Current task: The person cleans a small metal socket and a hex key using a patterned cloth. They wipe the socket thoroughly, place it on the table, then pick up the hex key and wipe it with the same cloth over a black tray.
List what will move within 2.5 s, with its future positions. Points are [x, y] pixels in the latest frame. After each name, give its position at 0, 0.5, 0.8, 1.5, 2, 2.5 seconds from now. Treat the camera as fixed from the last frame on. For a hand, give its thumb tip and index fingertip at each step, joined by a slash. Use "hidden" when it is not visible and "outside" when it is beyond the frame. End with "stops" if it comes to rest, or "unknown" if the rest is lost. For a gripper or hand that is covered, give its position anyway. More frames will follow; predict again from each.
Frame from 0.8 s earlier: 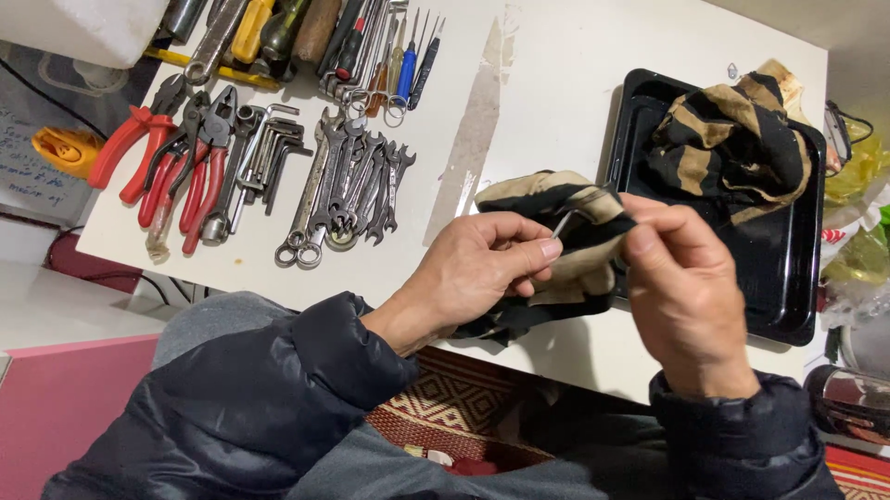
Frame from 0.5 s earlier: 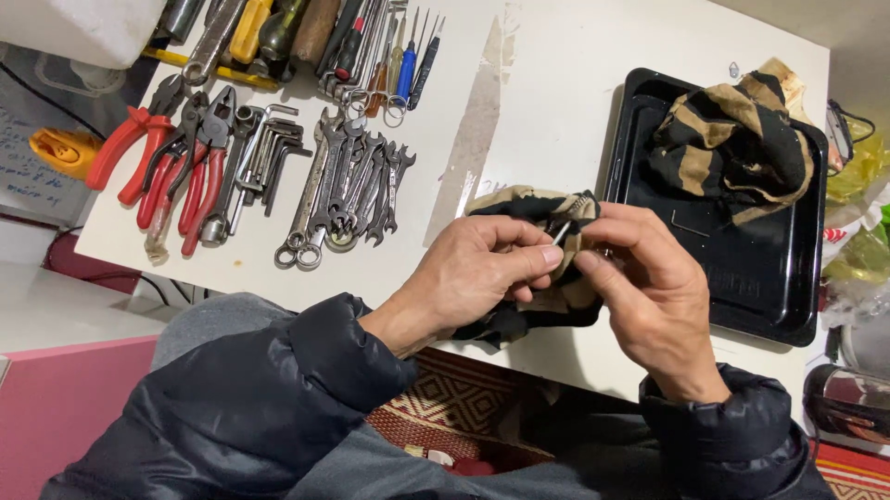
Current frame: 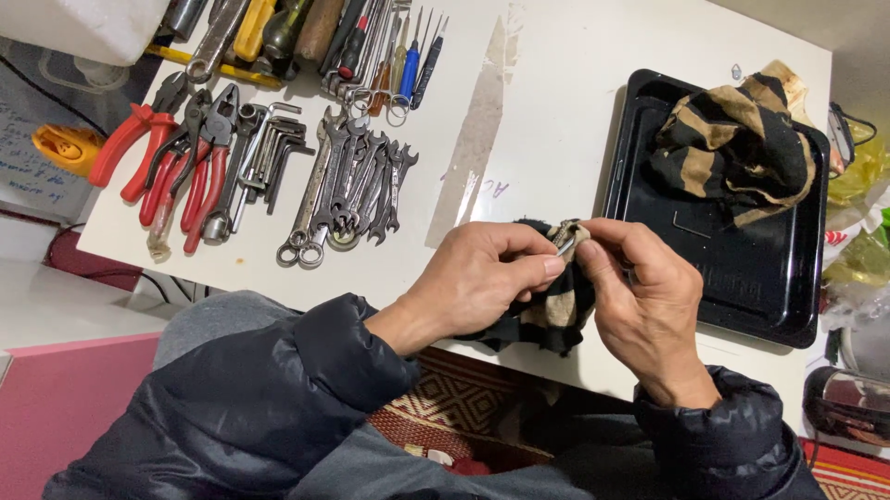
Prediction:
left hand: [558, 264]/[559, 279] [550, 264]/[557, 275] [555, 260]/[550, 279] [552, 253]/[559, 268] [551, 249]/[557, 258] [552, 253]/[555, 265]
right hand: [588, 244]/[584, 231] [587, 249]/[582, 248] [585, 245]/[583, 243] [597, 247]/[588, 241] [612, 233]/[604, 232] [583, 247]/[582, 234]

